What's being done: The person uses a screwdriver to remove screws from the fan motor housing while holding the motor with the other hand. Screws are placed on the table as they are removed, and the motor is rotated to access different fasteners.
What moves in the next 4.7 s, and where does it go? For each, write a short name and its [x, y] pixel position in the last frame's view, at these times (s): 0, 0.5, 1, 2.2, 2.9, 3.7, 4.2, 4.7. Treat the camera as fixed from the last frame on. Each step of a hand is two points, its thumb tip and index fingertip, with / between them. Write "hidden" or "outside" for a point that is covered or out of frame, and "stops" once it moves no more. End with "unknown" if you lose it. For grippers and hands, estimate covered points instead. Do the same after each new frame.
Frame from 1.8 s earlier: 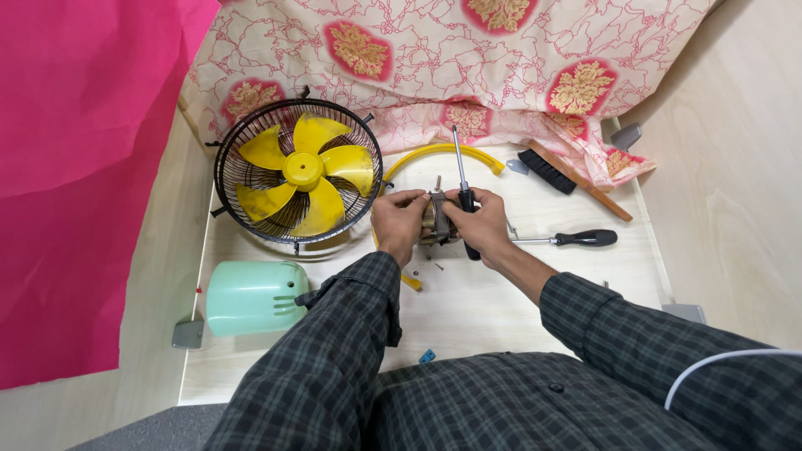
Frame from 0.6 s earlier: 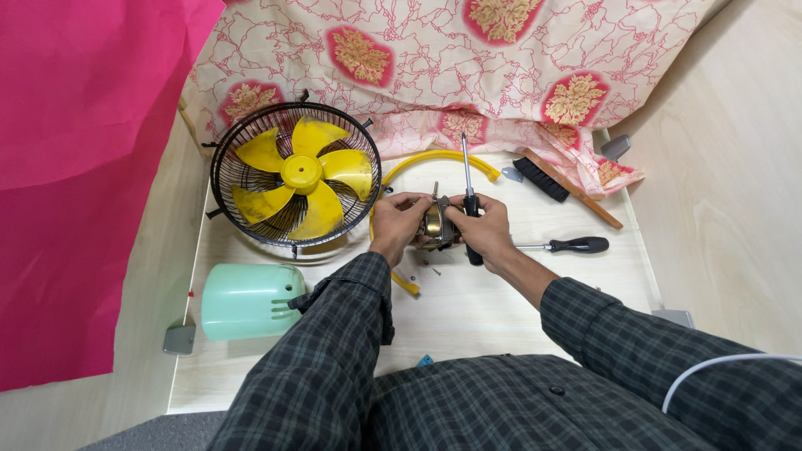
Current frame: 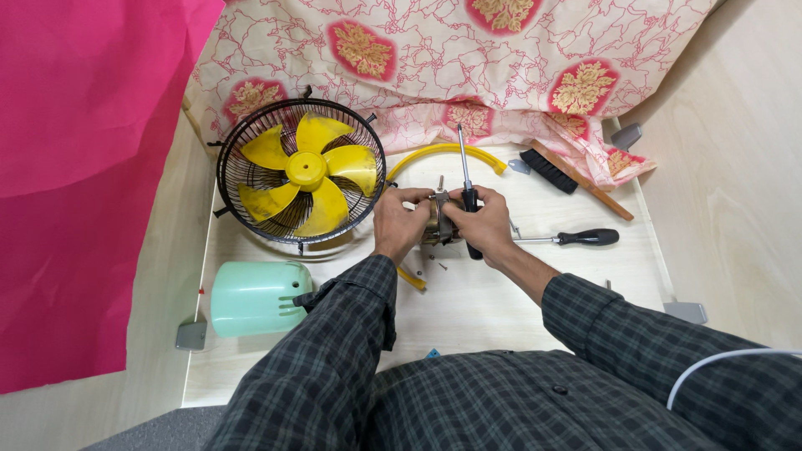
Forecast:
black-handled Phillips screwdriver: [469, 190] [468, 191] [469, 190] [512, 200] stops
right hand: [445, 206]/[451, 201] [444, 207]/[450, 201] [444, 205]/[448, 198] [511, 212]/[501, 198] [518, 210]/[502, 196] [512, 212]/[499, 195] [513, 217]/[510, 200] [518, 213]/[511, 190]

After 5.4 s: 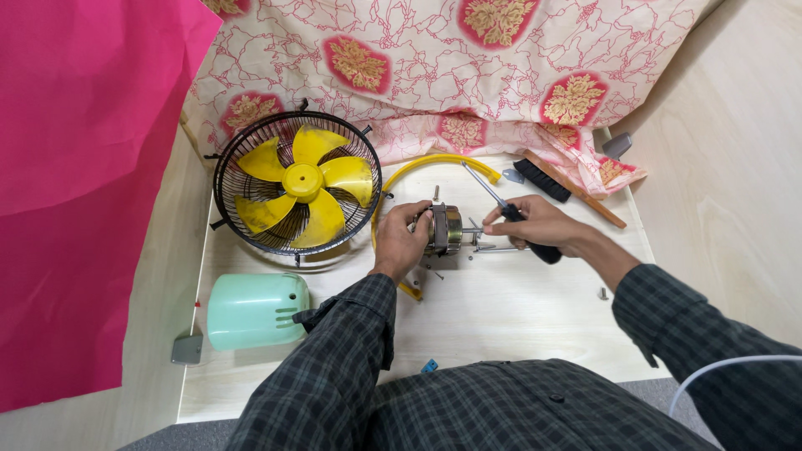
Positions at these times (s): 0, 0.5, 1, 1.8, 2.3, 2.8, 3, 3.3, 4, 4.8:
black-handled Phillips screwdriver: [508, 210] [462, 214] [462, 210] [469, 212] [515, 215] [512, 217] [512, 217] [511, 219] [509, 217] [510, 211]
right hand: [486, 233]/[487, 229] [441, 227]/[441, 213] [441, 226]/[441, 212] [450, 223]/[447, 214] [519, 228]/[507, 211] [516, 231]/[499, 213] [520, 231]/[501, 214] [519, 232]/[500, 214] [519, 231]/[499, 214] [522, 222]/[514, 204]

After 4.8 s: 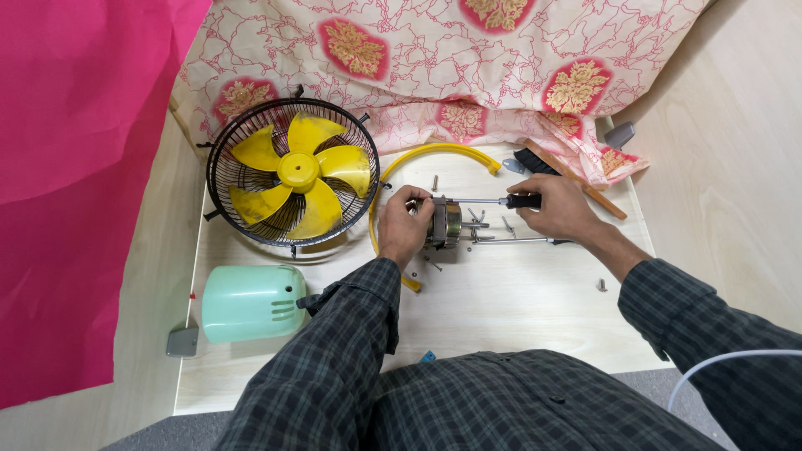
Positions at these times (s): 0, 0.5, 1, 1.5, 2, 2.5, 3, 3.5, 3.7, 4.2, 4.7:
black-handled Phillips screwdriver: [509, 202] [508, 202] [507, 210] [502, 193] [475, 197] [478, 204] [478, 206] [497, 195] [491, 193] [512, 209] [511, 210]
left hand: [430, 202]/[427, 199] [427, 201]/[425, 197] [430, 203]/[429, 197] [427, 205]/[426, 200] [423, 207]/[417, 193] [425, 207]/[423, 204] [441, 214]/[426, 207] [450, 222]/[427, 208] stops
right hand: [520, 212]/[512, 195] [514, 212]/[517, 195] [513, 225]/[514, 210] [473, 202]/[473, 209] [439, 218]/[444, 204] [440, 225]/[445, 209] [456, 220]/[446, 209] [470, 209]/[466, 200] [474, 207]/[468, 202] [513, 222]/[504, 209] [511, 223]/[500, 210]

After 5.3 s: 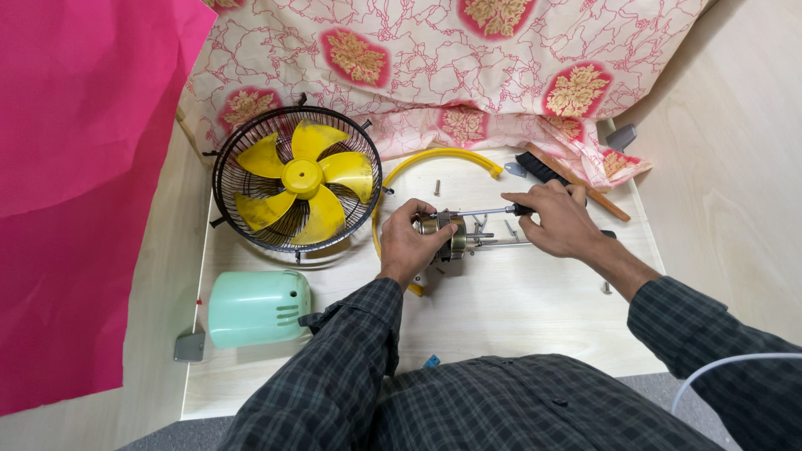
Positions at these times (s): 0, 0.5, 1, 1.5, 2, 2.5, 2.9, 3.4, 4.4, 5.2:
black-handled Phillips screwdriver: [516, 209] [514, 215] [510, 212] [515, 212] [480, 198] [481, 200] [481, 200] [480, 201] [481, 202] [486, 205]
left hand: [455, 230]/[433, 217] [454, 231]/[428, 209] [452, 230]/[428, 211] [452, 229]/[428, 211] [450, 230]/[425, 210] [429, 213]/[427, 209] [429, 215]/[427, 212] [430, 213]/[428, 213] [426, 211]/[426, 208] [426, 220]/[421, 209]
right hand: [527, 221]/[507, 198] [519, 222]/[518, 210] [511, 224]/[501, 206] [495, 231]/[512, 232] [443, 216]/[447, 219] stops

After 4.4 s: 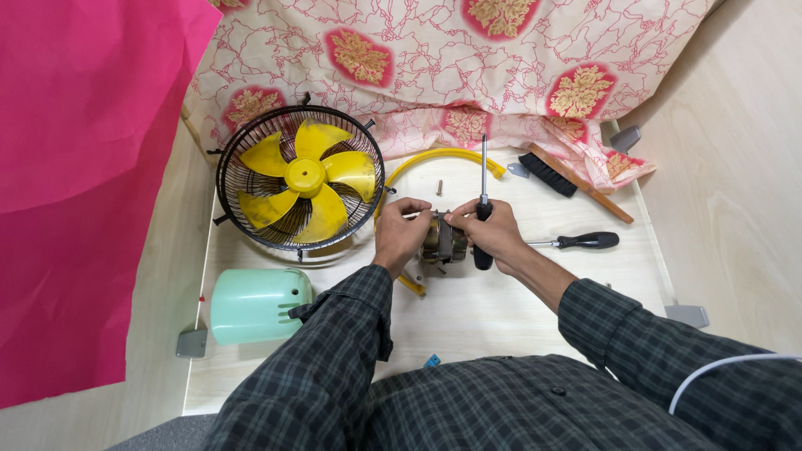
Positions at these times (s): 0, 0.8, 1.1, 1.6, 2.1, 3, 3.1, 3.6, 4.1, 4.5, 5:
metal fan motor: [444, 238] [443, 237] [441, 237] [440, 237] [440, 235] [441, 235] [441, 235] [443, 235] [444, 235] [441, 217] [443, 230]
black-handled Phillips screwdriver: [484, 202] [488, 205] [487, 206] [485, 205] [484, 204] [486, 204] [486, 204] [494, 199] [489, 205] [498, 201] [504, 217]
left hand: [428, 210]/[429, 207] [428, 219]/[424, 208] [426, 219]/[431, 208] [424, 221]/[431, 210] [424, 221]/[425, 204] [428, 221]/[431, 213] [429, 220]/[430, 212] [429, 219]/[431, 211] [430, 221]/[414, 213] [431, 221]/[422, 191] [432, 256]/[442, 222]
right hand: [447, 219]/[454, 220] [449, 219]/[455, 218] [447, 217]/[451, 218] [446, 217]/[450, 220] [445, 216]/[449, 217] [447, 216]/[449, 218] [447, 216]/[451, 218] [461, 207]/[459, 213] [456, 219]/[458, 226] [460, 216]/[459, 212] [463, 247]/[471, 235]

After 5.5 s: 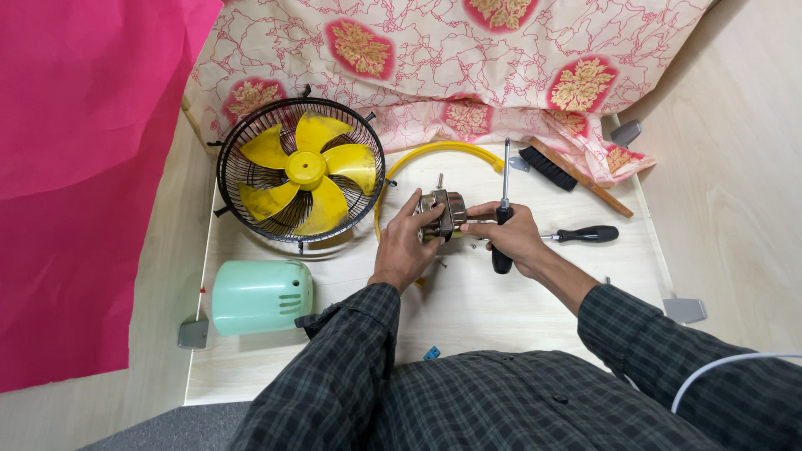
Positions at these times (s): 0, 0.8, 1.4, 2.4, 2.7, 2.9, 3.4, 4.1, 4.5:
black-handled Phillips screwdriver: [504, 207] [506, 220] [519, 234] [518, 227] [524, 226] [514, 218] [487, 214] stops
left hand: [438, 246]/[441, 209] [448, 242]/[455, 202] [452, 243]/[456, 205] [449, 243]/[454, 204] [434, 240]/[428, 222] [431, 240]/[429, 234] [432, 238]/[430, 231] [431, 228]/[427, 230] [432, 238]/[428, 234]
right hand: [464, 229]/[468, 218] [473, 238]/[467, 228] [513, 245]/[514, 241] [511, 240]/[513, 231] [513, 241]/[514, 235] [486, 239]/[486, 234] [449, 226]/[454, 234] stops

